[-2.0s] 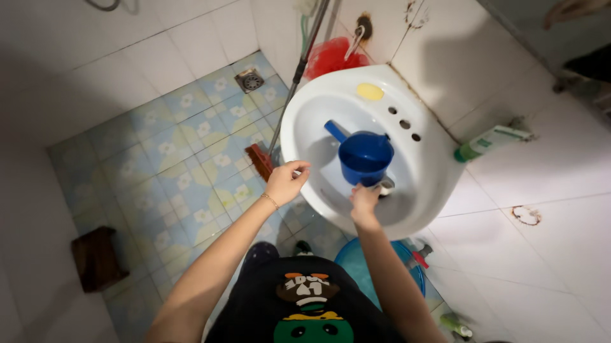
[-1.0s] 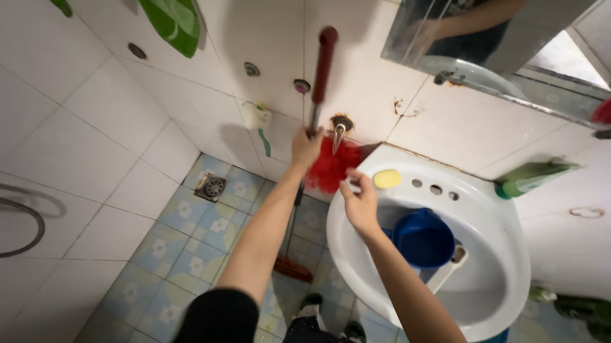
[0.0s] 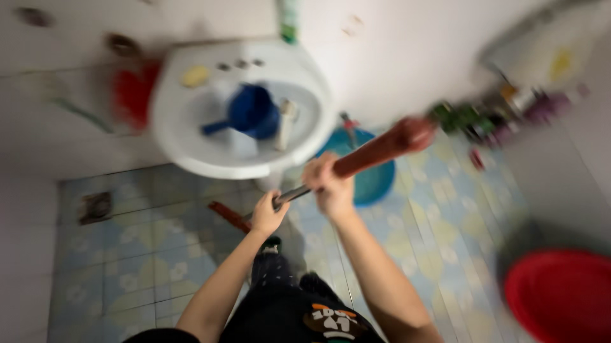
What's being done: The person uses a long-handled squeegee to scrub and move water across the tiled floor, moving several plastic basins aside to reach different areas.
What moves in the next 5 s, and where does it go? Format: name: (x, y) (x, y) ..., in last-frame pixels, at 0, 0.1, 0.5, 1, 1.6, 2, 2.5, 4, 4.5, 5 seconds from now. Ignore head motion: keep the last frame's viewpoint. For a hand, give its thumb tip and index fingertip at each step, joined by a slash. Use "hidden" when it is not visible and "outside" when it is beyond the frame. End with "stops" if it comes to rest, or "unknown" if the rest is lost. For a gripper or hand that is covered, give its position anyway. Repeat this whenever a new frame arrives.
long-handled red floor scrubber: (281, 200) (308, 202) (425, 186) (434, 135) (411, 133) (482, 128) (534, 149) (466, 159) (430, 198) (395, 201)
left hand: (286, 204)/(278, 195) (315, 206)/(306, 193) (425, 189)/(412, 182) (433, 143)/(425, 135) (414, 140)/(407, 132) (483, 135)/(472, 127) (543, 152)/(553, 127) (486, 81)/(491, 86) (468, 181)/(458, 162) (405, 189)/(402, 185)
right hand: (323, 165)/(323, 177) (401, 161)/(389, 173) outside outside/(605, 68) (548, 42)/(523, 69) outside outside (473, 148)/(475, 162) (445, 185)/(443, 187) (418, 187)/(428, 200)

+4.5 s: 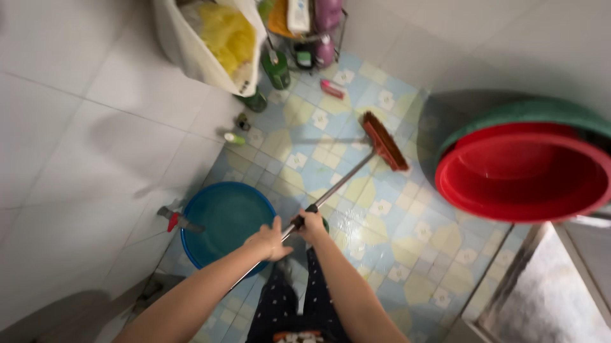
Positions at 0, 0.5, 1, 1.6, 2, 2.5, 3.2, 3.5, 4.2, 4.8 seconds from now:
long-handled red floor scrubber: (305, 215) (283, 239) (296, 213) (336, 178) (377, 200) (373, 218) (398, 147) (394, 184) (378, 251) (378, 233)
left hand: (292, 250)/(273, 217) (255, 289)/(254, 274) (273, 249)/(271, 232) (336, 194)/(338, 204) (360, 193)/(362, 179) (365, 215)/(383, 210) (384, 157)/(396, 154) (380, 189)/(387, 189) (362, 250)/(370, 250) (363, 227)/(372, 230)
right hand: (300, 207)/(301, 208) (279, 236)/(302, 228) (297, 208)/(314, 199) (321, 206)/(337, 188) (403, 232)/(396, 227) (393, 274)/(381, 279) (423, 193)/(414, 188) (414, 235)/(406, 232) (388, 333)/(369, 333) (366, 300)/(356, 292)

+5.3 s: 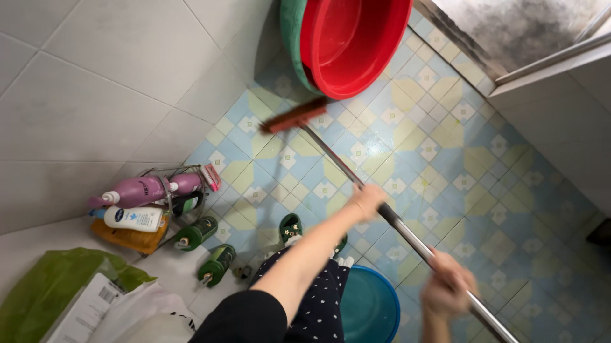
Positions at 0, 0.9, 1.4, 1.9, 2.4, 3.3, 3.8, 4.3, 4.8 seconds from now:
long-handled red floor scrubber: (387, 212) (440, 245) (350, 201) (433, 219) (392, 193) (405, 205) (388, 196) (427, 220) (384, 204)
left hand: (377, 212)/(381, 206) (427, 241)/(433, 234) (343, 198)/(347, 193) (414, 218)/(419, 211) (373, 186)/(375, 185) (382, 201)/(383, 199) (374, 190)/(375, 189) (411, 224)/(417, 219) (364, 203)/(373, 198)
right hand: (456, 279)/(448, 281) (522, 323)/(516, 335) (418, 244)/(411, 250) (529, 283)/(514, 294) (474, 223)/(462, 226) (490, 244)/(480, 251) (461, 252)/(447, 255) (501, 285)/(490, 295) (456, 270)/(446, 276)

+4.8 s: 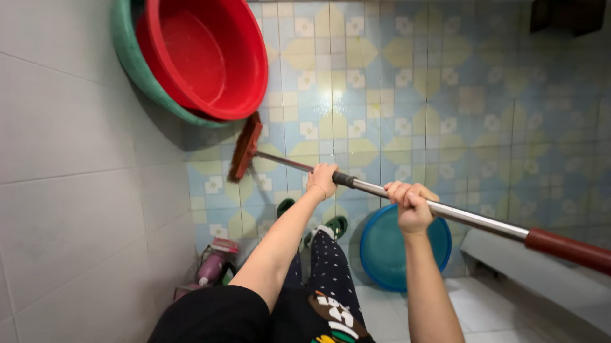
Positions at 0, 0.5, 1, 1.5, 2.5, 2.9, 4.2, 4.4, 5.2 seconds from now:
long-handled red floor scrubber: (343, 179) (493, 231) (397, 194) (482, 174) (430, 107) (427, 81) (450, 66) (402, 37) (436, 22)
left hand: (335, 181)/(337, 173) (479, 234)/(481, 226) (377, 192)/(381, 189) (465, 176)/(466, 169) (412, 118)/(415, 115) (408, 93)/(413, 87) (437, 76)/(439, 71) (384, 55)/(389, 50) (421, 44)/(429, 37)
right hand: (416, 197)/(415, 205) (604, 282)/(595, 294) (475, 222)/(469, 227) (581, 217)/(572, 227) (518, 126)/(505, 139) (506, 96)/(502, 104) (532, 84)/(524, 100) (481, 38)/(472, 52) (531, 14)/(525, 28)

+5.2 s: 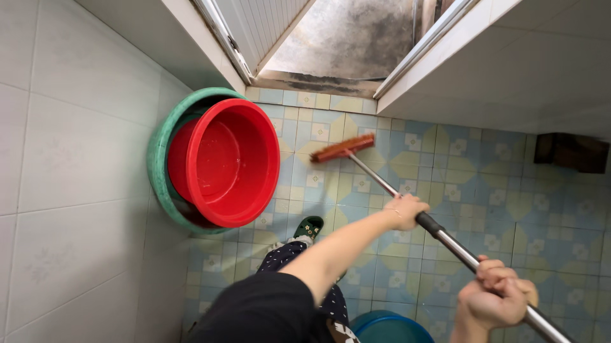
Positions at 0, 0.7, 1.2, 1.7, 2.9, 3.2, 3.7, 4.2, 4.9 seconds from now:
long-handled red floor scrubber: (429, 224) (414, 204) (408, 222) (388, 224) (294, 209) (270, 173) (285, 169) (306, 185) (331, 204)
nested red and green plastic basins: (219, 161) (219, 161) (219, 161) (219, 161) (217, 166) (215, 164) (218, 161) (223, 166) (223, 254)
left hand: (417, 222)/(425, 216) (400, 201)/(410, 196) (403, 223)/(404, 216) (375, 221)/(381, 217) (229, 219)/(219, 220) (203, 196)/(166, 196) (200, 191)/(162, 177) (207, 186)/(186, 187) (206, 258)/(190, 256)
right hand: (506, 284)/(500, 293) (462, 254)/(457, 263) (475, 276)/(467, 284) (440, 278)/(438, 285) (287, 158)/(292, 169) (262, 124)/(265, 134) (296, 125)/(298, 134) (331, 150)/(327, 161) (343, 158)/(345, 170)

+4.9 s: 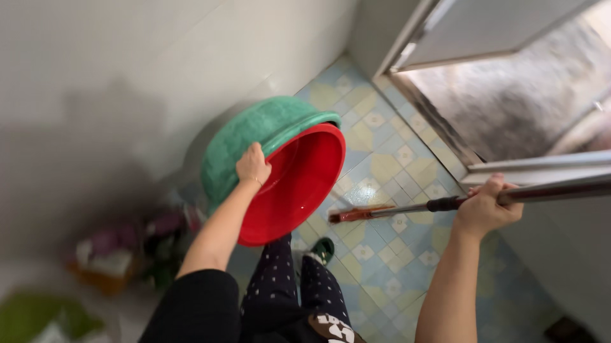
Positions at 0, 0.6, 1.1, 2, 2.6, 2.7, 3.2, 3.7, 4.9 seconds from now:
long-handled red floor scrubber: (444, 204) (410, 198) (325, 180) (165, 337) (198, 270) (202, 266) (226, 253) (257, 245) (415, 172)
nested red and green plastic basins: (276, 171) (250, 220) (247, 240) (224, 323) (239, 309) (238, 311) (226, 319) (216, 299) (216, 299)
left hand: (266, 162)/(258, 150) (231, 225)/(215, 219) (231, 274)/(214, 276) outside outside outside outside (279, 270)/(241, 260) (405, 180)/(410, 176)
right hand: (500, 176)/(492, 187) (454, 157)/(451, 171) (330, 136)/(331, 149) (121, 324)/(134, 324) (171, 238)/(172, 248) (178, 231)/(183, 244) (213, 217)/(237, 234) (278, 191)/(296, 213) (522, 205)/(514, 226)

